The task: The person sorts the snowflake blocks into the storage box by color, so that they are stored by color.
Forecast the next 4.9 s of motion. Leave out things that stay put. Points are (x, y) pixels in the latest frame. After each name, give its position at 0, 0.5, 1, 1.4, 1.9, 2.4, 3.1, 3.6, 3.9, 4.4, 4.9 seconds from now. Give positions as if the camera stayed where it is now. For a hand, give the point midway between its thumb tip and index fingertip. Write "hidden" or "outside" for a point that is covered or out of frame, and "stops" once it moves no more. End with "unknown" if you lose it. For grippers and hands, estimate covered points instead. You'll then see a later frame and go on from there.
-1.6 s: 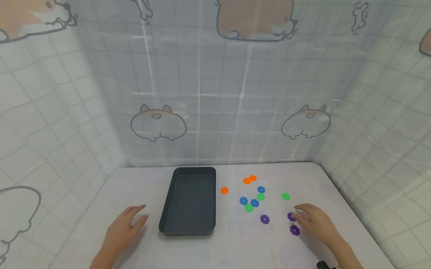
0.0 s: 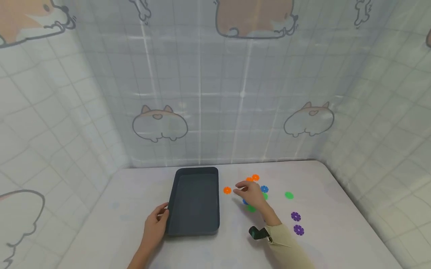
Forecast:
orange snowflake block: (227, 191) (227, 190) (227, 191) (226, 191) (226, 190) (227, 189) (218, 177) (202, 177) (195, 175) (188, 175) (183, 177)
right hand: (229, 191) (222, 193) (221, 193) (221, 193) (221, 193) (223, 190) (213, 175) (196, 175) (190, 173) (182, 173) (177, 177)

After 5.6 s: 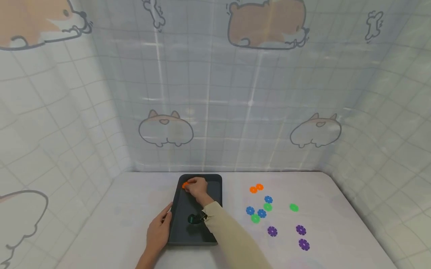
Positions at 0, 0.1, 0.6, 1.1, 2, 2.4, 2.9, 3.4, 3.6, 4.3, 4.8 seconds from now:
right hand: (179, 186) (179, 186) (179, 186) (179, 186) (188, 181) (212, 178) (237, 181) (249, 188) (249, 190) stops

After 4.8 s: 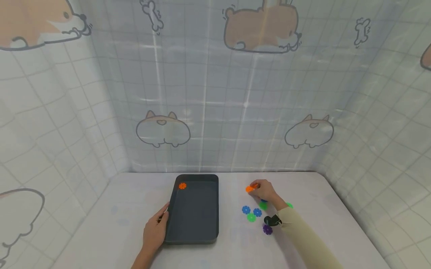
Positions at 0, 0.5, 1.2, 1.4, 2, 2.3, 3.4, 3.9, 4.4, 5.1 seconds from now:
orange snowflake block: (249, 189) (244, 190) (225, 187) (220, 189) (208, 190) (205, 189) (195, 187) stops
right hand: (244, 192) (239, 191) (219, 186) (215, 188) (202, 189) (199, 188) (189, 183) stops

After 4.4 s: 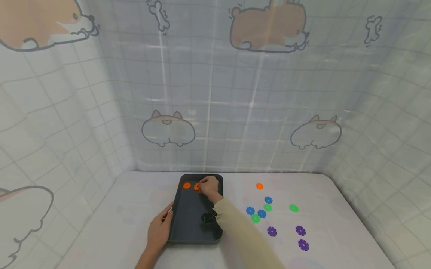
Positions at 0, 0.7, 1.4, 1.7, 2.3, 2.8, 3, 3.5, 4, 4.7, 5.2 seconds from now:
right hand: (192, 185) (192, 185) (190, 187) (190, 187) (189, 187) (189, 187) (189, 183) (207, 172) (240, 173) (258, 185) (257, 187)

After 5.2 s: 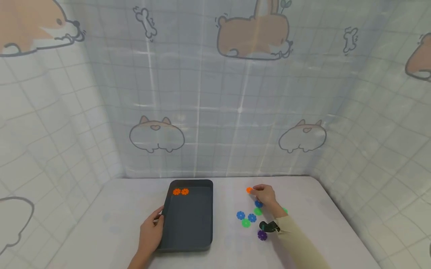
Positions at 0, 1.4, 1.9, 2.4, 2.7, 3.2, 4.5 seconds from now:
orange snowflake block: (250, 190) (249, 189) (242, 189) (231, 189) (225, 188) (210, 186) (194, 189)
right hand: (247, 191) (245, 191) (237, 188) (226, 187) (219, 186) (204, 184) (188, 187)

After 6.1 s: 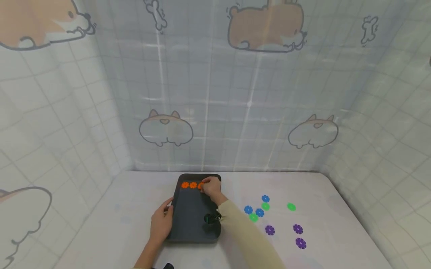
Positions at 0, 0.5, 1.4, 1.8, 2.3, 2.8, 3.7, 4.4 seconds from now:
right hand: (195, 185) (194, 186) (194, 186) (195, 185) (195, 185) (193, 187) (192, 187) (209, 191)

